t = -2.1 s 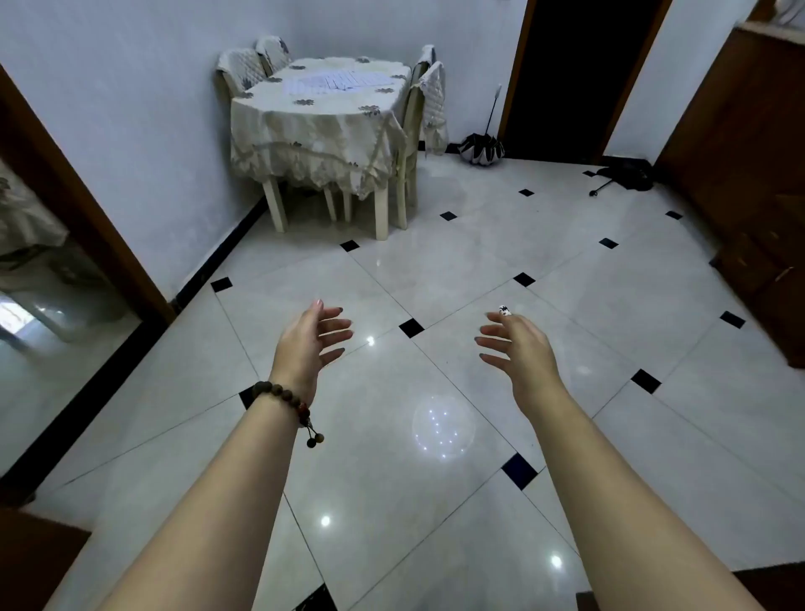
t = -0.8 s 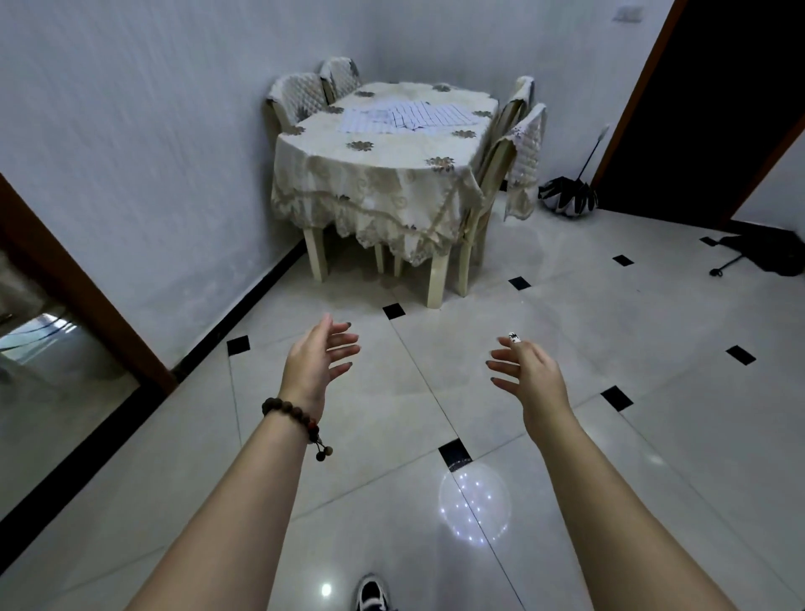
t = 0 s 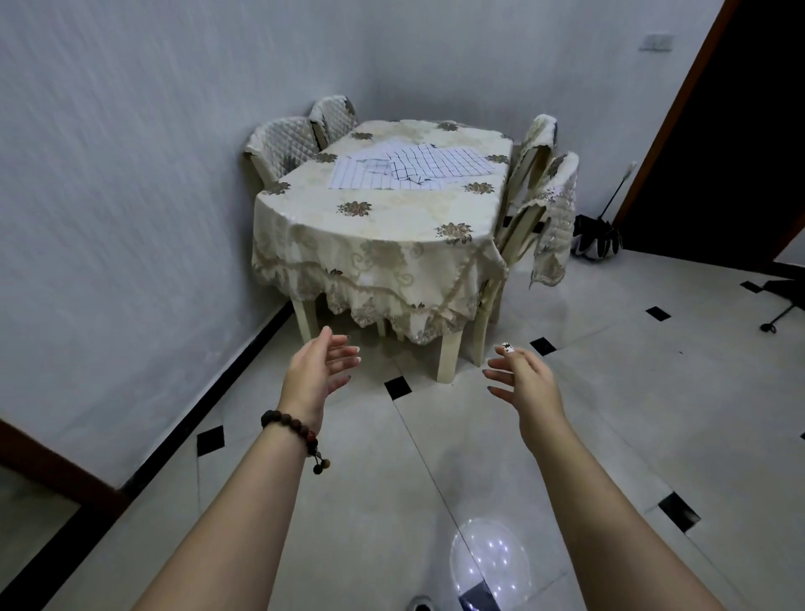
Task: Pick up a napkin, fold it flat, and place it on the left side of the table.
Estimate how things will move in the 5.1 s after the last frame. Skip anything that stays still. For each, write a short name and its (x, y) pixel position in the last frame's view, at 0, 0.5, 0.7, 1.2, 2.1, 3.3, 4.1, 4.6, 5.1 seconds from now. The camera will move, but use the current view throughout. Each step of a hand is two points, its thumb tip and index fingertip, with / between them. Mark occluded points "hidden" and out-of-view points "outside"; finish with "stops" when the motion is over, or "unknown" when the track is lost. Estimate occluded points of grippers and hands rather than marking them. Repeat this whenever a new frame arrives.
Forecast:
white napkin with black grid: (376, 180) (376, 180) (376, 180) (376, 180) (376, 180) (377, 190) (369, 157) (380, 143) (385, 130)
left hand: (331, 323)/(352, 335) (335, 237)/(352, 248) (320, 220)/(336, 229) (300, 170)/(314, 180) (317, 134)/(327, 143) (304, 150)/(310, 157) (341, 143)/(343, 144) (330, 136)/(322, 140) (327, 84)/(325, 84)
right hand: (505, 343)/(492, 347) (464, 251)/(455, 255) (436, 231)/(431, 235) (400, 187)/(399, 190) (393, 149)/(391, 150) (330, 184)/(338, 184) (348, 141)/(342, 132) (370, 92)/(365, 95) (407, 82)/(403, 80)

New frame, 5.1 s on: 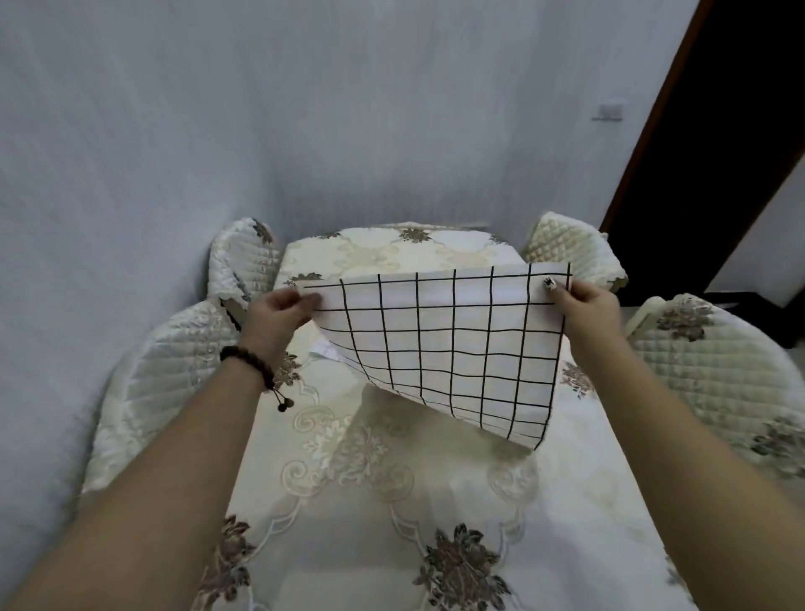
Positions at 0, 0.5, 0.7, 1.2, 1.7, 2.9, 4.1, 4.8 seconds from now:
white napkin with black grid: (447, 346) (416, 317) (413, 291) (391, 307) (392, 382) (397, 583) (403, 577) (396, 532)
left hand: (320, 299)/(318, 303) (297, 182)/(300, 189) (277, 151)/(278, 158) (250, 211)/(253, 217) (261, 377)/(270, 377) (280, 522)/(280, 529) (301, 505)/(290, 498) (298, 472)/(290, 463)
right hand: (545, 285)/(542, 285) (537, 191)/(535, 196) (542, 162)/(545, 166) (536, 213)/(528, 223) (513, 362)/(508, 381) (475, 488)/(484, 506) (482, 495)/(495, 477) (472, 454)/(484, 459)

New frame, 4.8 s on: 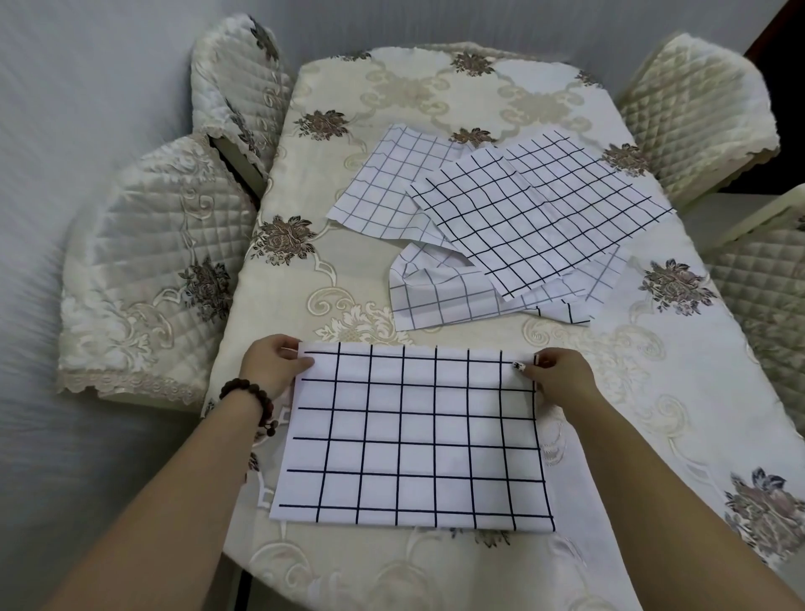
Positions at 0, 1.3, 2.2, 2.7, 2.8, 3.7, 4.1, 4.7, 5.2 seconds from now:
white napkin with black grid: (418, 432) (416, 410) (416, 414) (418, 414) (418, 414) (418, 414) (418, 420) (421, 406) (369, 367)
left hand: (310, 362)/(302, 351) (412, 437)/(407, 405) (402, 474)/(392, 437) (354, 473)/(344, 435) (340, 473)/(329, 436) (302, 406)/(267, 386) (323, 411)/(308, 419) (313, 379)/(302, 376) (241, 386)/(245, 386)
right hand: (517, 365)/(532, 374) (422, 436)/(425, 403) (406, 474)/(420, 432) (455, 474)/(469, 436) (472, 475)/(488, 439) (541, 437)/(560, 416) (514, 426)/(535, 444) (527, 399)/(528, 402) (473, 307)/(476, 304)

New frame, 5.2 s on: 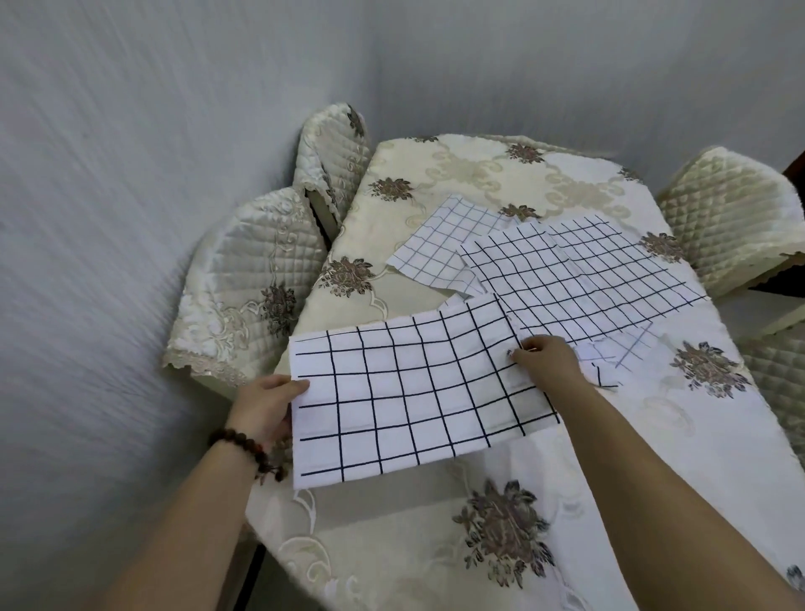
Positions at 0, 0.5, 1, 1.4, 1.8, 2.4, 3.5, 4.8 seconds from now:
white napkin with black grid: (413, 391) (380, 354) (374, 338) (371, 334) (376, 336) (377, 338) (382, 326) (396, 304)
left hand: (308, 385)/(310, 386) (331, 412)/(329, 418) (352, 390)/(353, 396) (312, 362)/(317, 389) (316, 328)/(303, 318) (322, 332)/(314, 334) (325, 313)/(323, 320) (670, 535)/(694, 557)
right hand: (511, 352)/(514, 350) (422, 272)/(427, 275) (405, 262)/(401, 260) (411, 258)/(421, 242) (437, 332)/(451, 327) (430, 354)/(434, 355) (439, 336)/(434, 347) outside

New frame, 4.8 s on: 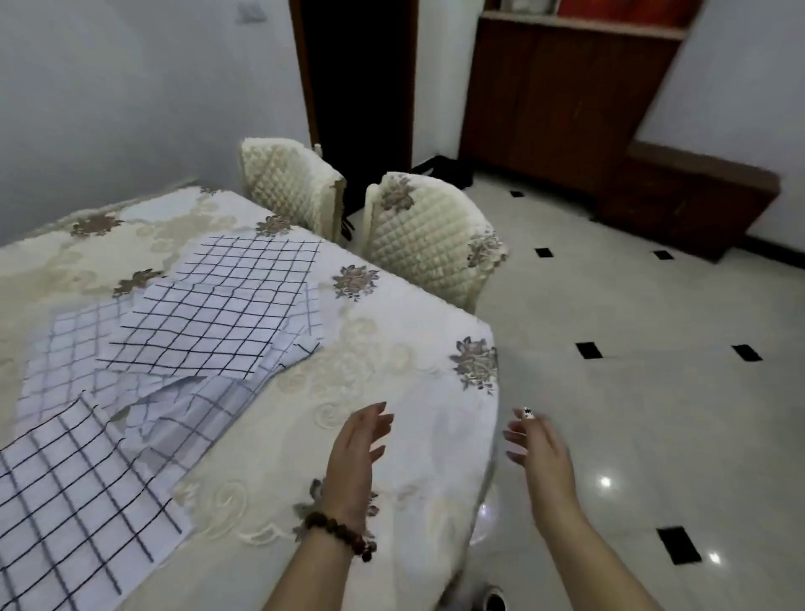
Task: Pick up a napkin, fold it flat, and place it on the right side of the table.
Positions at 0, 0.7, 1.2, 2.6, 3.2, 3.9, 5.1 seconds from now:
white napkin with black grid: (216, 306) (216, 306) (216, 306) (216, 306) (216, 306) (216, 306) (235, 292)
left hand: (372, 411)/(391, 407) (623, 341)/(634, 344) (665, 284)/(670, 288) (518, 151)/(521, 149) (455, 160)/(454, 157) (397, 173)/(388, 173) (352, 262)/(345, 269)
right hand: (525, 420)/(510, 414) (780, 403)/(753, 395) outside/(787, 338) (572, 144)/(565, 146) (473, 146)/(470, 149) (371, 142)/(375, 142) (311, 254)/(286, 257)

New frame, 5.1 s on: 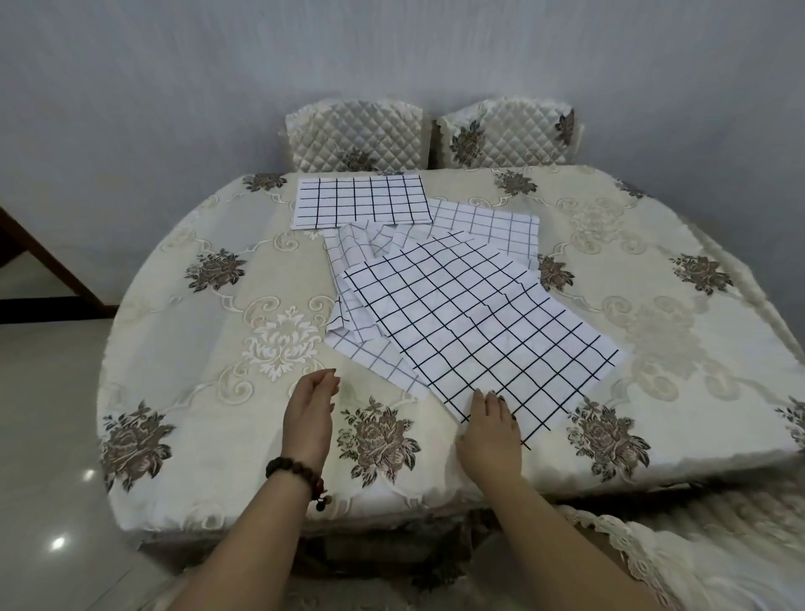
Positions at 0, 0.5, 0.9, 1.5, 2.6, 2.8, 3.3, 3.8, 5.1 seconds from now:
white napkin with black grid: (478, 330) (463, 322) (412, 287) (399, 298) (313, 238) (332, 276) (342, 324) (344, 333) (348, 368)
left hand: (328, 378)/(337, 374) (394, 383)/(402, 342) (428, 333)/(440, 319) (317, 217)/(306, 232) (30, 51)/(29, 48) (130, 118)/(128, 115) (219, 182)/(214, 181) (241, 249)/(238, 254) (258, 389)/(249, 374)
right hand: (472, 426)/(481, 388) (447, 367)/(442, 363) (432, 331)/(434, 310) (510, 326)/(528, 337) (528, 9)/outside (505, 88)/(495, 82) (466, 161)/(468, 163) (453, 220)/(440, 238) (449, 389)/(454, 380)

